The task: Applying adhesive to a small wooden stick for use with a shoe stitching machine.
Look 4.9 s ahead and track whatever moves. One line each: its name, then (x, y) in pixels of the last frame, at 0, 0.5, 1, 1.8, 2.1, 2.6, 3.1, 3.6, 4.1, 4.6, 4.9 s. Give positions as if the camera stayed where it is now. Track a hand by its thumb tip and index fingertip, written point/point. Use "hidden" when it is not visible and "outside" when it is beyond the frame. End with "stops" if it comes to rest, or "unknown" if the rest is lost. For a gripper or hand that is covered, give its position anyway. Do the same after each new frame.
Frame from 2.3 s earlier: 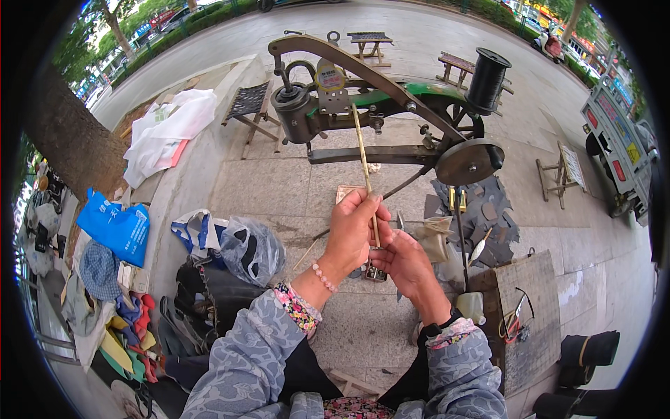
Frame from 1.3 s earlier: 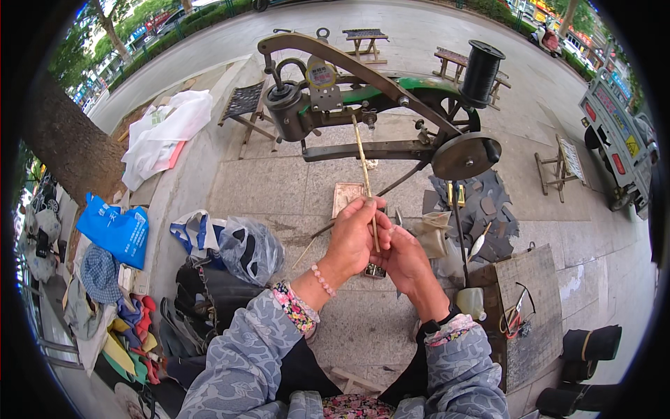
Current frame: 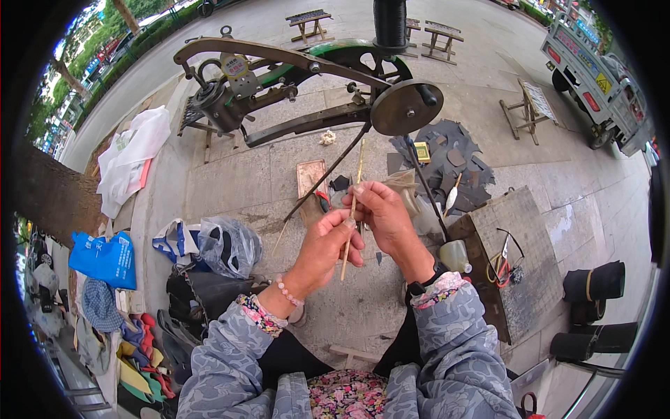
thin wooden stick: (353, 209) (353, 315) (373, 335) (365, 332) (362, 333) (349, 319) (346, 314) (366, 322) (366, 317) (363, 318) (371, 322)
left hand: (351, 221)/(362, 221) (323, 353)/(331, 340) (342, 363)/(344, 355) (334, 350)/(331, 348) (331, 350)/(328, 348) (327, 347)/(325, 346) (330, 342)/(335, 340) (350, 347)/(354, 343) (352, 342)/(357, 344) (350, 343)/(355, 340) (357, 339)/(361, 339)
right hand: (360, 188)/(354, 191) (354, 326)/(347, 322) (394, 339)/(387, 336) (406, 321)/(403, 310) (403, 319)/(399, 314) (392, 318)/(389, 320) (359, 312)/(363, 318) (377, 312)/(368, 315) (374, 312)/(366, 314) (372, 311)/(361, 312) (381, 317)/(377, 321)

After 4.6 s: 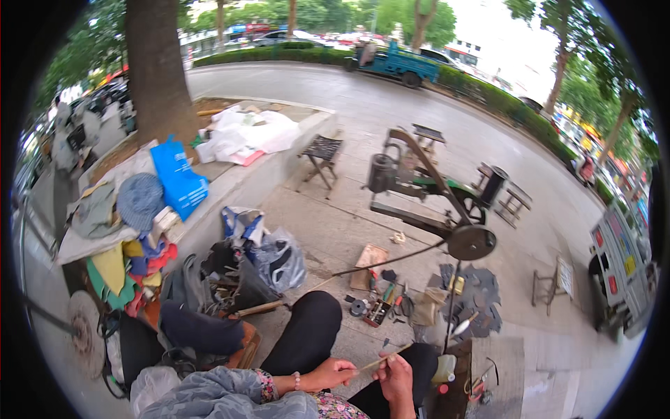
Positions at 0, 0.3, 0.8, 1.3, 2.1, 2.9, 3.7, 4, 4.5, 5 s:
thin wooden stick: (381, 360) (389, 363) (399, 358) (389, 359) stops
right hand: (392, 357)/(383, 355) (401, 360)/(396, 362) (399, 361)/(393, 362) (381, 363)/(376, 372) (386, 362)/(382, 365) (379, 366)/(372, 364) (379, 366)/(373, 362) (379, 365)/(374, 362) (381, 368)/(379, 370) (380, 363)/(375, 367)

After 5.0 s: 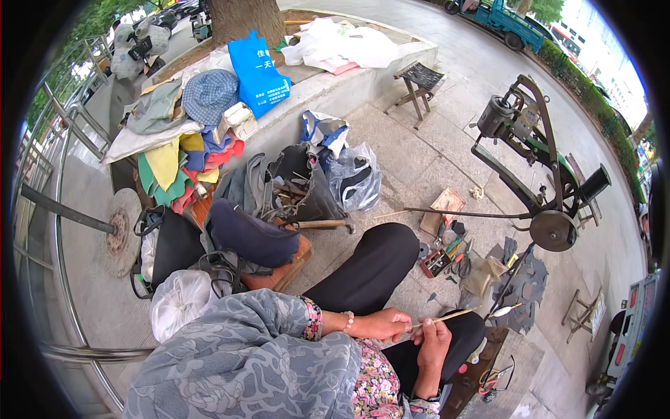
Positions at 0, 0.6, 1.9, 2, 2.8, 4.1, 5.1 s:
thin wooden stick: (440, 319) (429, 313) (393, 211) (392, 209) (433, 187) (479, 242) (514, 220)
wooden folding stool: hidden hidden (348, 347) (347, 347) (358, 331) (418, 323) (418, 323)
left hand: (410, 327)/(403, 336) (393, 334)/(395, 337) (376, 245)/(375, 246) (374, 242)/(373, 244) (424, 227)/(419, 229) (458, 258)/(461, 257) (496, 236)/(497, 241)
right hand: (428, 320)/(421, 322) (425, 317)/(420, 313) (363, 351)/(357, 355) (358, 356)/(352, 359) (352, 381)/(347, 380) (530, 312)/(534, 306) (507, 291)/(511, 288)

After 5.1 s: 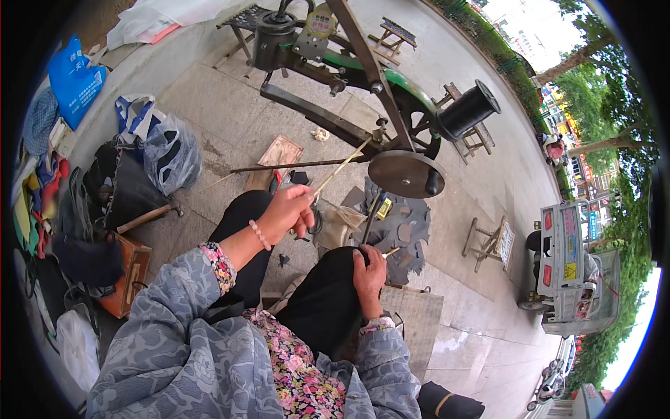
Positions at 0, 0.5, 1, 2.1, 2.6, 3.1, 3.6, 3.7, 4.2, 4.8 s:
thin wooden stick: (338, 170) (336, 172) (365, 162) (365, 159) (367, 158) (362, 163) (369, 149) (368, 146) (368, 160) (373, 153)
left hand: (312, 196)/(319, 201) (319, 190)/(331, 197) (331, 189)/(340, 176) (338, 190)/(350, 175) (347, 193)/(348, 183) (343, 179)/(348, 170) (347, 162)/(352, 156) (348, 157)/(354, 151) (355, 164)/(356, 162) (348, 172)/(345, 169)
right hand: (358, 254)/(364, 248) (353, 245)/(358, 243) (353, 247)/(358, 244) (354, 247)/(359, 245) (352, 246)/(356, 244) (348, 245)/(353, 243) (346, 241)/(352, 240) (347, 242)/(353, 240) (356, 246)/(361, 246) (356, 245)/(361, 245)

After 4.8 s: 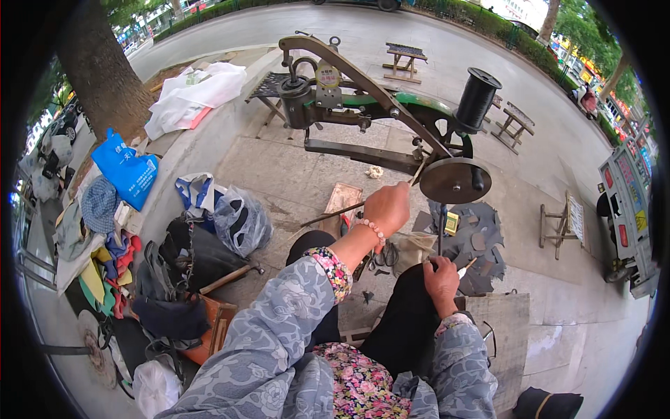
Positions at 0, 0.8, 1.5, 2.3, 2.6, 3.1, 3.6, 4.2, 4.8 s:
thin wooden stick: (418, 173) (301, 169) (255, 176) (300, 173) (305, 171) (300, 168) (296, 168) (354, 238) (310, 225)
left hand: (402, 197)/(399, 195) (291, 198)/(292, 193) (258, 195)/(263, 195) (307, 199)/(311, 195) (309, 206)/(313, 200) (298, 196)/(305, 193) (295, 196)/(299, 192) (330, 258)/(328, 253) (308, 243)/(307, 236)
right hand: (430, 264)/(435, 262) (431, 266)/(435, 264) (431, 265)/(435, 263) (435, 265)/(437, 263) (435, 266)/(438, 263) (434, 265)/(437, 264) (435, 266)/(438, 263) (439, 258)/(456, 244) (461, 182)/(478, 160)

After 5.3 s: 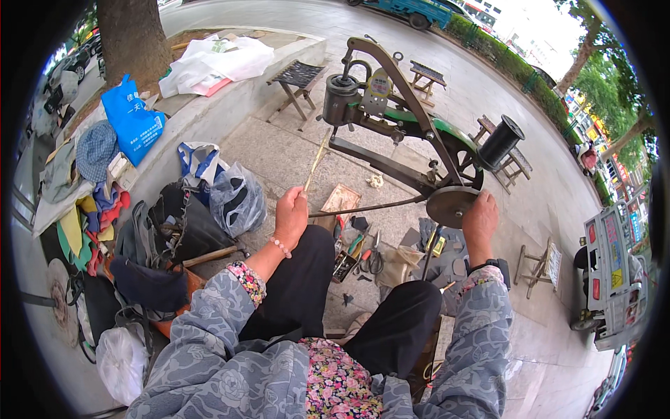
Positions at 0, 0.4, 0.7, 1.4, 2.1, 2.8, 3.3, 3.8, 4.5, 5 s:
thin wooden stick: (315, 164) (318, 159) (294, 158) (342, 209) (327, 213) (335, 209) (331, 211) (338, 213) (336, 205) (326, 216)
left hand: (304, 193)/(310, 192) (307, 184)/(311, 183) (295, 182)/(299, 181) (315, 232)/(315, 224) (307, 232)/(308, 225) (311, 232)/(311, 223) (307, 231)/(307, 223) (317, 234)/(315, 229) (312, 231)/(309, 226) (312, 232)/(309, 228)
right hand: (475, 208)/(486, 191) (475, 209)/(486, 191) (477, 206)/(485, 192) (454, 232)/(459, 233) (480, 211)/(483, 218) (473, 202)/(474, 210) (426, 224)/(425, 233) (466, 203)/(476, 203) (470, 202)/(482, 198) (465, 201)/(477, 200)

